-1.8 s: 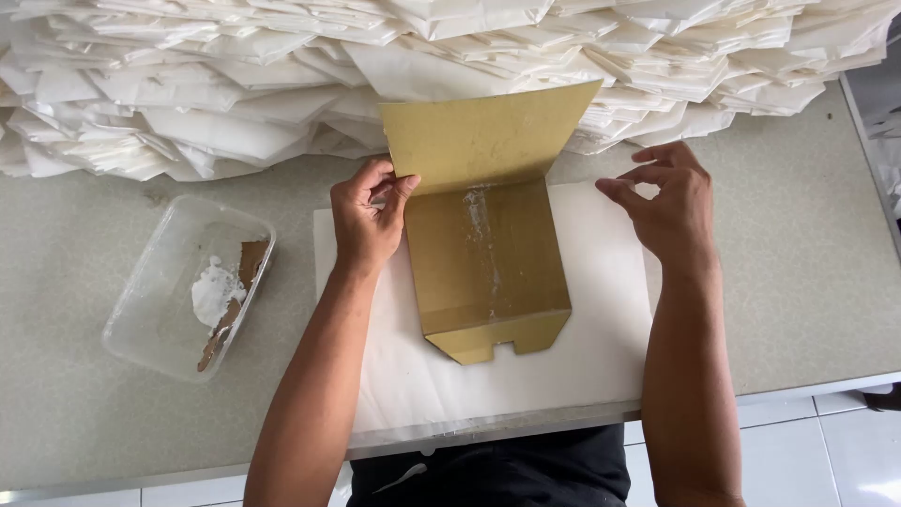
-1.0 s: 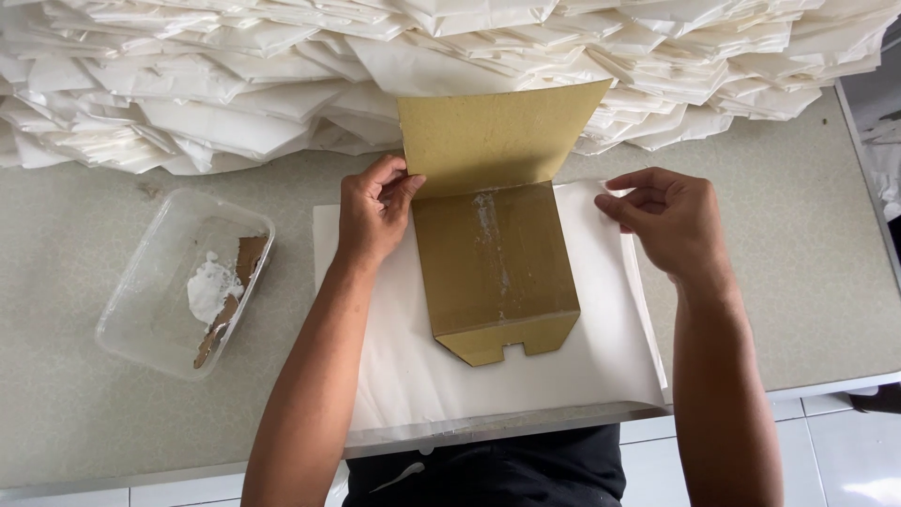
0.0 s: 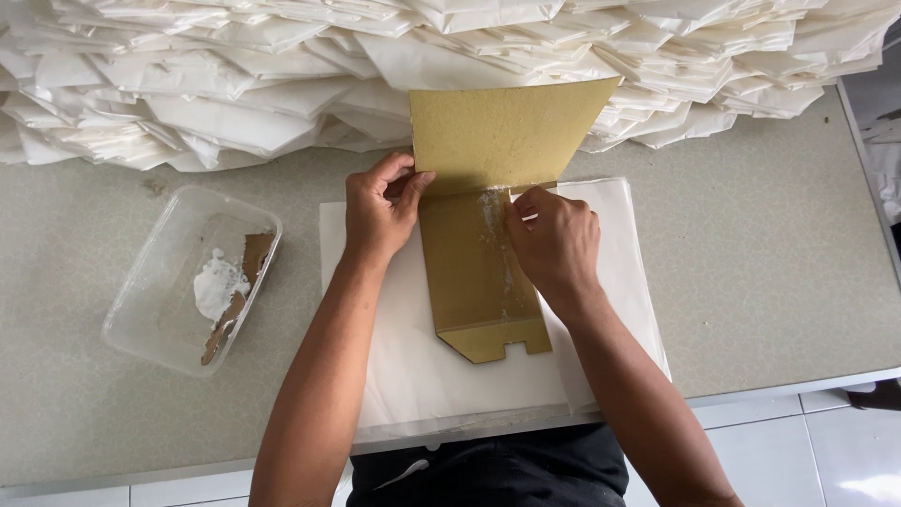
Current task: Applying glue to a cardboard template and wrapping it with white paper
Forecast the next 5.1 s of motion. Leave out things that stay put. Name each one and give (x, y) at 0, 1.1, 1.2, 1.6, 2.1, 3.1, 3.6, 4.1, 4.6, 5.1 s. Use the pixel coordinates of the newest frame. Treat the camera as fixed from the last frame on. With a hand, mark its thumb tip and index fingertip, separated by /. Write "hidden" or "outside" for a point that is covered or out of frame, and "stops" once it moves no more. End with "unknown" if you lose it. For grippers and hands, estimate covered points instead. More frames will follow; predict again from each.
gold cardboard template: (493, 211) (491, 200) (490, 176) stops
white paper sheet: (560, 332) (547, 305) stops
left hand: (428, 173)/(421, 172) (442, 168)/(398, 155) (460, 188)/(432, 187) (517, 244)/(505, 241) (511, 238)/(496, 238) (507, 249)/(494, 241) (502, 255)/(496, 242) (500, 252)/(495, 243) (498, 251)/(495, 242) (506, 250)/(501, 240)
right hand: (511, 208)/(520, 216) (536, 211)/(529, 186) (535, 209)/(528, 188) (566, 190)/(564, 184) (570, 215)/(573, 206) (582, 315)/(589, 324) (561, 194)/(565, 201) (584, 309)/(589, 318) (562, 194)/(566, 203) (582, 298)/(580, 310)

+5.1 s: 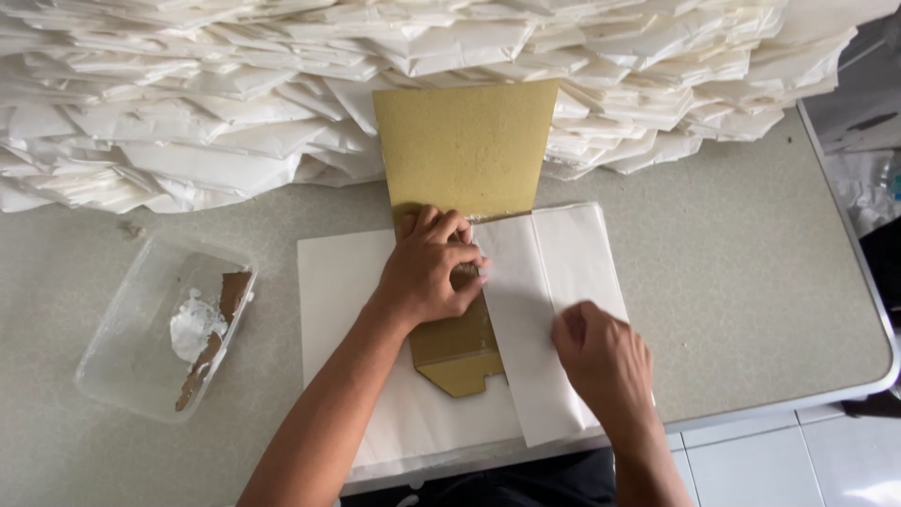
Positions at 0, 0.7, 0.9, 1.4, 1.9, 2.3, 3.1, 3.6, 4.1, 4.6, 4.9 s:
white paper sheet: (527, 327) (524, 327) (524, 367) (515, 320) (508, 323) (508, 323) (515, 329) (519, 328) (520, 320) (533, 336) (527, 331)
clear plastic glue tub: (167, 325) (167, 325) (167, 325) (184, 316) (257, 295) (262, 297) (277, 296) (281, 293) (247, 327) (256, 322) (256, 322)
brown cardboard glue spreader: (198, 372) (198, 372) (198, 372) (198, 372) (198, 372) (196, 359) (223, 351) (229, 332) (206, 356) (485, 232) (539, 214)
left hand: (484, 278)/(479, 268) (477, 281)/(471, 268) (462, 292)/(466, 272) (498, 285)/(481, 262) (502, 301)/(476, 262) (502, 300)/(478, 265) (506, 302)/(480, 269) (507, 294)/(481, 266) (507, 287)/(482, 263) (486, 254)/(466, 257) (472, 228)/(468, 235)
right hand: (561, 323)/(561, 334) (544, 228)/(547, 230) (439, 264)/(437, 243) (278, 294)/(267, 272) (321, 287)/(316, 266) (263, 320)/(270, 323) (288, 315)/(282, 315) (289, 302)/(287, 300) (276, 331)/(272, 327) (504, 208)/(540, 206) (546, 208)/(571, 208)

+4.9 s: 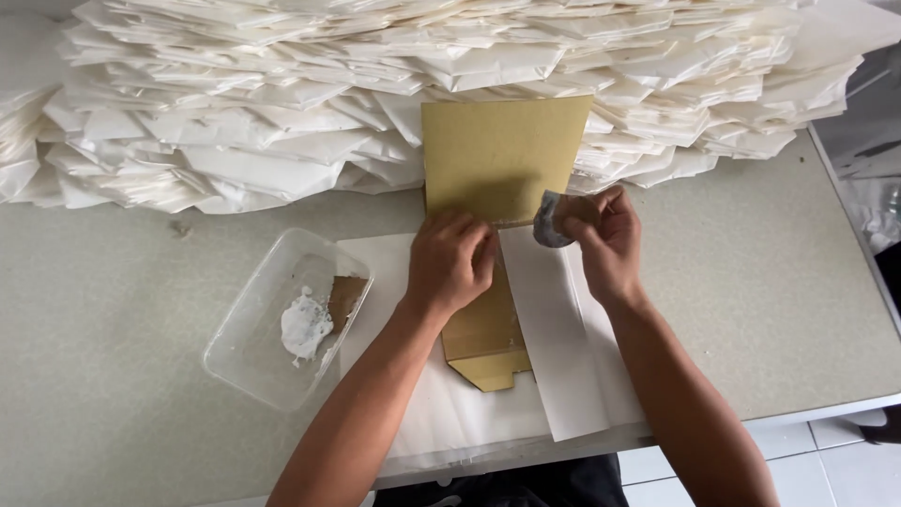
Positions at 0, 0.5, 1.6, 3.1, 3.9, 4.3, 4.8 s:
gold cardboard template: (496, 214) (492, 215) (494, 217) (476, 220) (489, 213) stops
brown cardboard glue spreader: (563, 218) (515, 240) (515, 242) (278, 368) (412, 265) (540, 230) (535, 239)
left hand: (494, 236)/(488, 243) (442, 216)/(408, 178) (439, 215)/(422, 181) (441, 211)/(428, 183) (440, 213)/(426, 187) (441, 212)/(428, 185) (450, 218)/(426, 192)
right hand: (565, 218)/(589, 218) (514, 244)/(513, 244) (515, 248)/(516, 242) (288, 341)/(289, 354) (416, 280)/(423, 258) (547, 239)/(554, 224) (548, 257)/(542, 243)

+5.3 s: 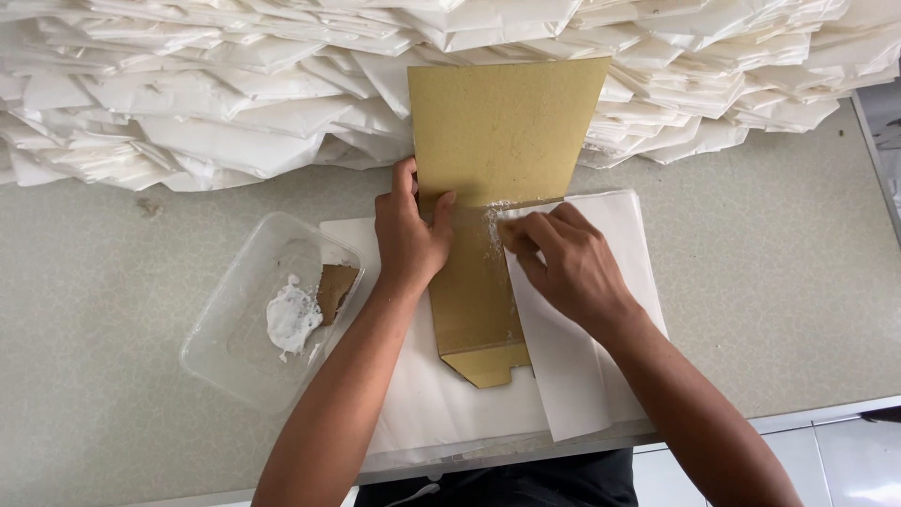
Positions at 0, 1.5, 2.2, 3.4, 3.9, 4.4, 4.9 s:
brown cardboard glue spreader: (511, 232) (513, 246) (517, 241) (275, 348) (268, 357) (385, 240) (526, 246)
right hand: (519, 236)/(516, 236) (519, 247)/(505, 244) (535, 248)/(527, 245) (275, 321)/(282, 334) (275, 361)/(282, 361) (384, 253)/(388, 216) (532, 256)/(520, 251)

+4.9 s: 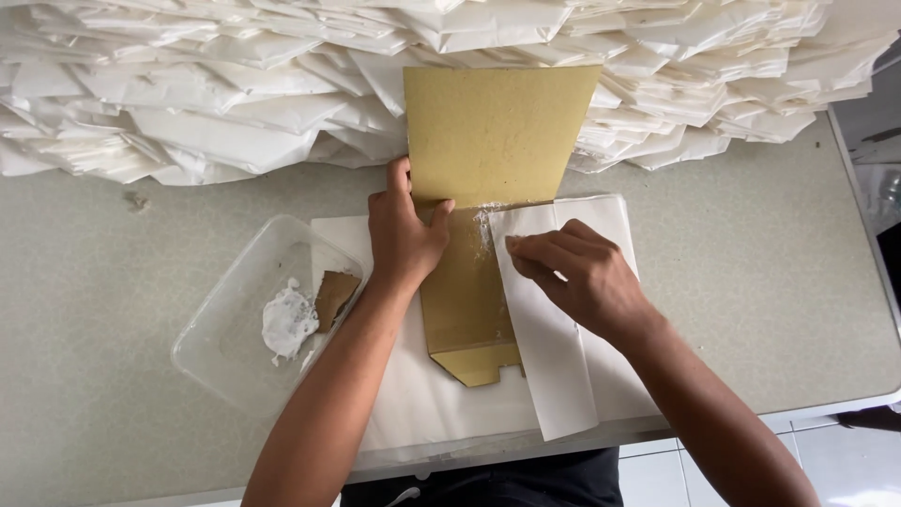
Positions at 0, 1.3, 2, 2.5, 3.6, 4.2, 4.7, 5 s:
brown cardboard glue spreader: (517, 246) (496, 268) (502, 260) (500, 241) (508, 228) (520, 260) (517, 268) (515, 289)
right hand: (522, 256)/(510, 251) (508, 280)/(495, 272) (513, 264)/(501, 263) (510, 247)/(496, 245) (515, 233)/(496, 214) (526, 269)/(523, 260) (522, 276)/(512, 281) (516, 317)/(509, 310)

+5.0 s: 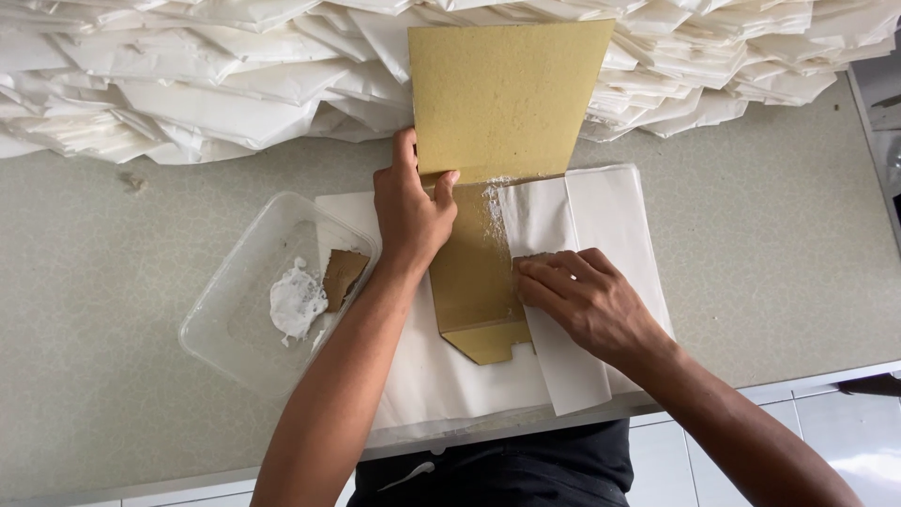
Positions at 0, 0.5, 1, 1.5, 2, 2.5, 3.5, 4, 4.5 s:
brown cardboard glue spreader: (529, 263) (542, 241) (528, 250) (533, 295) (519, 287) (511, 191) (536, 245) (528, 282) (437, 286)
right hand: (531, 291)/(523, 285) (544, 248)/(558, 247) (535, 247)/(532, 253) (535, 288)/(538, 299) (523, 283)/(529, 295) (527, 190)/(512, 194) (551, 250)/(539, 246) (531, 285)/(521, 281) (453, 289)/(440, 294)

